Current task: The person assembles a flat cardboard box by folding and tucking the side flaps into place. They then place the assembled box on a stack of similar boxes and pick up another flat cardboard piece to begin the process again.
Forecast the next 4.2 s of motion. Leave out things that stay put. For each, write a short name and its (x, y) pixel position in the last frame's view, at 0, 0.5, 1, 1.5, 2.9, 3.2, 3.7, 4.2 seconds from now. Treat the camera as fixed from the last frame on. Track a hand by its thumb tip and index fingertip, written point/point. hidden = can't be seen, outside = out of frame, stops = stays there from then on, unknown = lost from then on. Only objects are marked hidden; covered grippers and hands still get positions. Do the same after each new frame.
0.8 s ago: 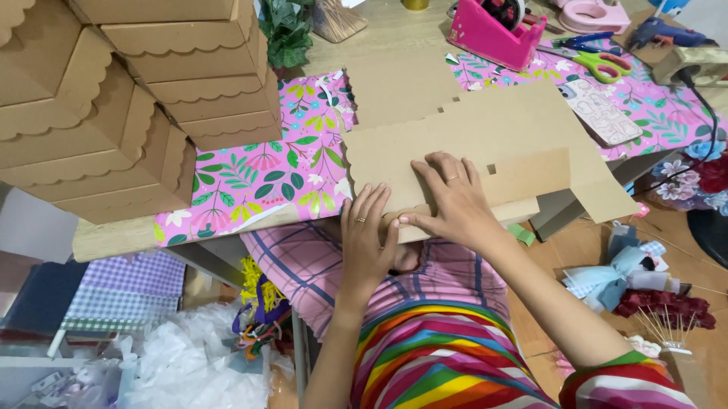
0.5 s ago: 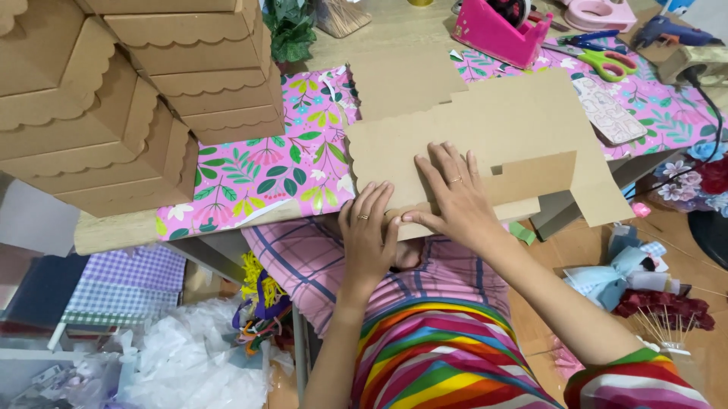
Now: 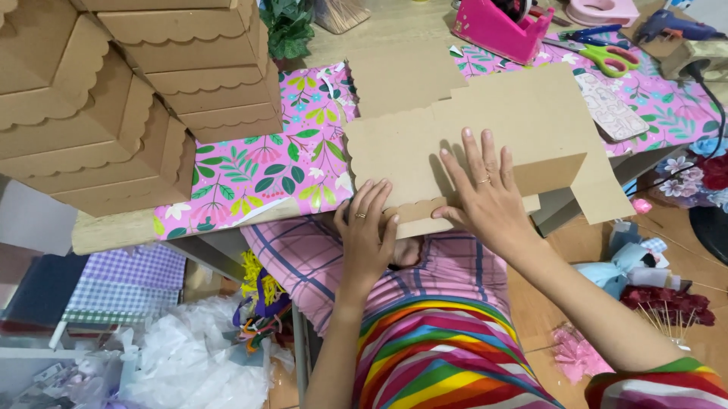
flat brown cardboard box blank: (483, 136) (483, 135) (484, 136) (482, 135) (492, 151) (483, 154) (479, 140) (489, 133)
left hand: (398, 215)/(390, 185) (398, 216)/(392, 187) (392, 216)/(389, 187) (379, 216)/(339, 188) (367, 227)/(342, 197) (308, 234)/(288, 204) (283, 243)/(272, 217) (309, 240)/(302, 213)
right hand: (431, 216)/(442, 151) (438, 212)/(454, 134) (392, 225)/(396, 151) (385, 226)/(391, 152) (548, 127)/(545, 108) (595, 125)/(587, 138) (596, 145)/(602, 141) (609, 175)/(616, 164)

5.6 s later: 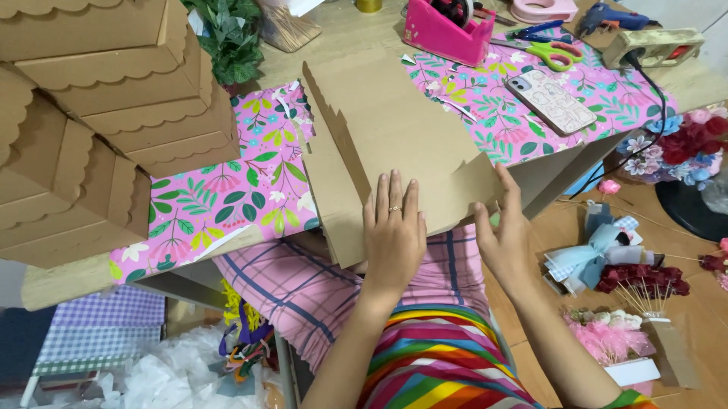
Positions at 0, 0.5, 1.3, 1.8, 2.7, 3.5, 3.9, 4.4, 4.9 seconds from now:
flat brown cardboard box blank: (398, 145) (395, 145) (385, 143) (382, 141) (376, 134) (394, 144) (392, 145) (394, 136) (391, 143)
left hand: (419, 214)/(416, 184) (402, 216)/(405, 179) (411, 205)/(402, 175) (418, 206)/(408, 172) (419, 209)/(409, 175) (420, 235)/(425, 213) (405, 233)/(412, 201) (403, 188)/(396, 150) (420, 172)/(416, 147)
right hand: (480, 207)/(505, 162) (434, 224)/(422, 199) (404, 174)/(410, 136) (404, 138)/(420, 101) (423, 109)/(440, 104) (469, 144)/(468, 118) (416, 162)/(419, 129) (389, 193)/(395, 152) (439, 167)/(424, 140)

